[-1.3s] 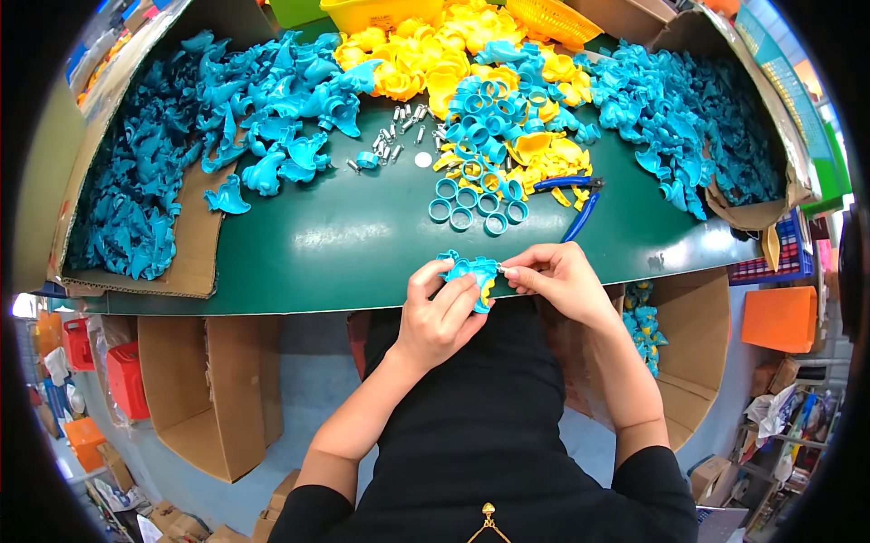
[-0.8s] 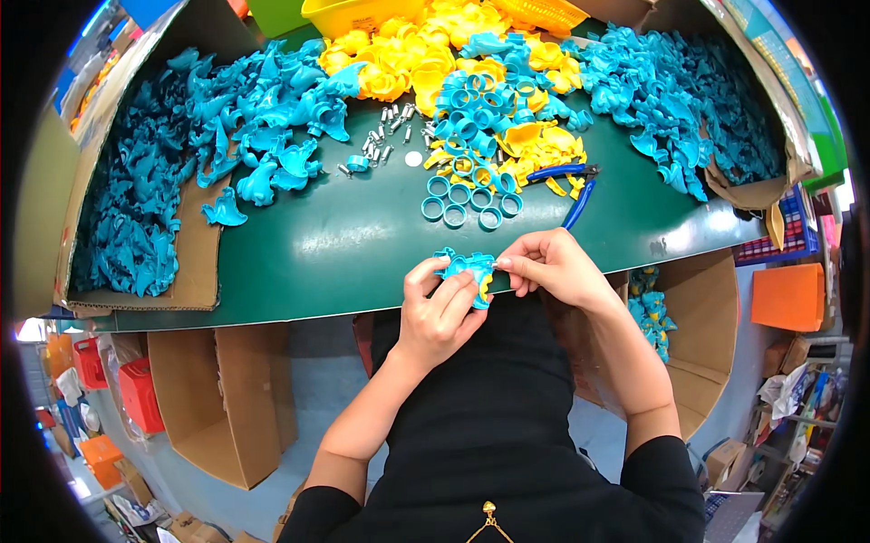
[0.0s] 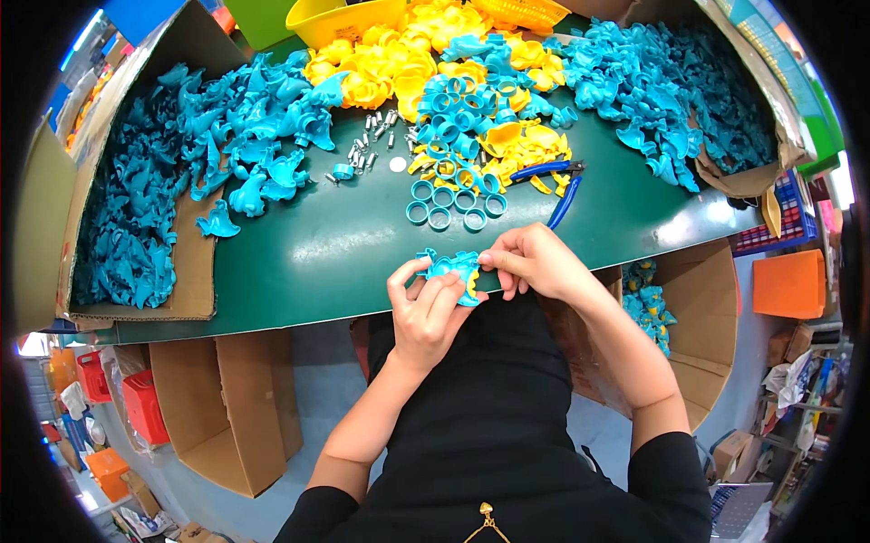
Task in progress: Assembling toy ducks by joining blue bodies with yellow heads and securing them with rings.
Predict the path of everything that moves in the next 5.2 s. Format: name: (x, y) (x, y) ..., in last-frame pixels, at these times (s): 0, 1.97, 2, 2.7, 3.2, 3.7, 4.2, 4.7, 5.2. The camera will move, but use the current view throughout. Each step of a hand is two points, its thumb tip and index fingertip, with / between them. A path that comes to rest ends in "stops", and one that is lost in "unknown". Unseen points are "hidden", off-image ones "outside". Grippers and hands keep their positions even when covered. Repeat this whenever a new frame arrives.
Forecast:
blue and yellow toy duck body: (454, 273) (478, 329) (479, 326) (487, 302) (476, 291) (470, 294) (465, 303) (468, 302) (474, 294)
blue duck body half shell: hidden hidden hidden (613, 197) (510, 287) (497, 289) (508, 289) (494, 301) (494, 294)
small metal spring pin: (480, 261) hidden hidden (468, 265) (462, 303) (456, 307) (453, 314) (463, 319) (435, 278)
left hand: (472, 293)/(460, 282) (430, 290)/(491, 307) (431, 293)/(490, 307) (461, 300)/(495, 265) (488, 332)/(463, 245) (473, 326)/(465, 248) (464, 334)/(456, 255) (470, 340)/(460, 259) (451, 301)/(458, 260)
right hand: (481, 255)/(491, 272) (503, 276)/(492, 258) (509, 261)/(498, 244) (602, 214)/(619, 176) (493, 323)/(502, 252) (481, 324)/(487, 258) (487, 325)/(489, 256) (474, 332)/(479, 263) (472, 334)/(483, 258)

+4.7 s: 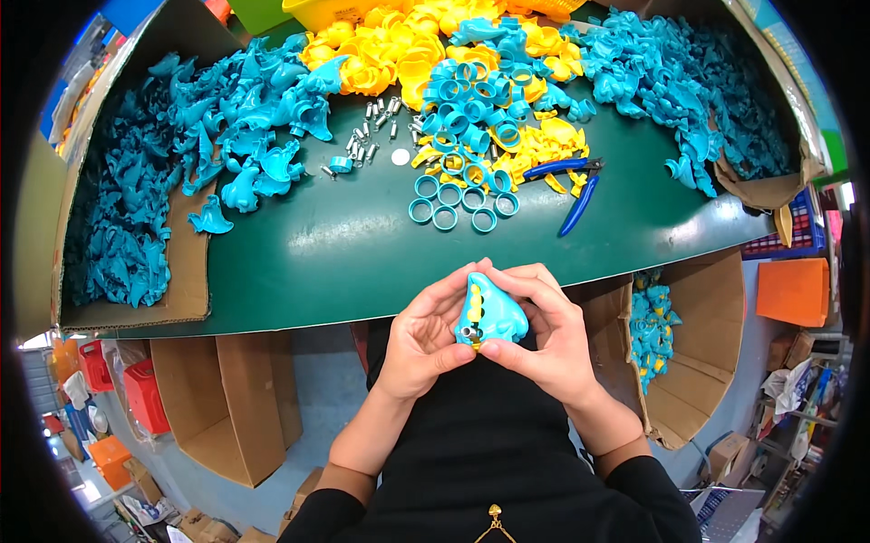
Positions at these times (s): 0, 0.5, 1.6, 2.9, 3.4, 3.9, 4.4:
blue and yellow toy duck body: (474, 312) (481, 304) (472, 293) (506, 257) (502, 258) (510, 255) (668, 294)
blue duck body half shell: (502, 312) (503, 304) (478, 282) (506, 247) (502, 251) (508, 246) (670, 292)
small metal spring pin: (468, 331) (439, 285) (476, 294) (524, 248) (528, 247) (535, 250) hidden
left hand: (475, 354)/(467, 264) (456, 312)/(464, 265) (449, 305)/(452, 274) (495, 271)/(493, 240) (504, 274)/(497, 247) (476, 264)/(475, 223) (279, 176)/(277, 159)
right hand: (480, 346)/(488, 271) (476, 346)/(492, 265) (480, 333)/(490, 272) (509, 285)/(511, 231) (519, 265)/(508, 240) (518, 274)/(516, 232) (665, 287)/(669, 284)

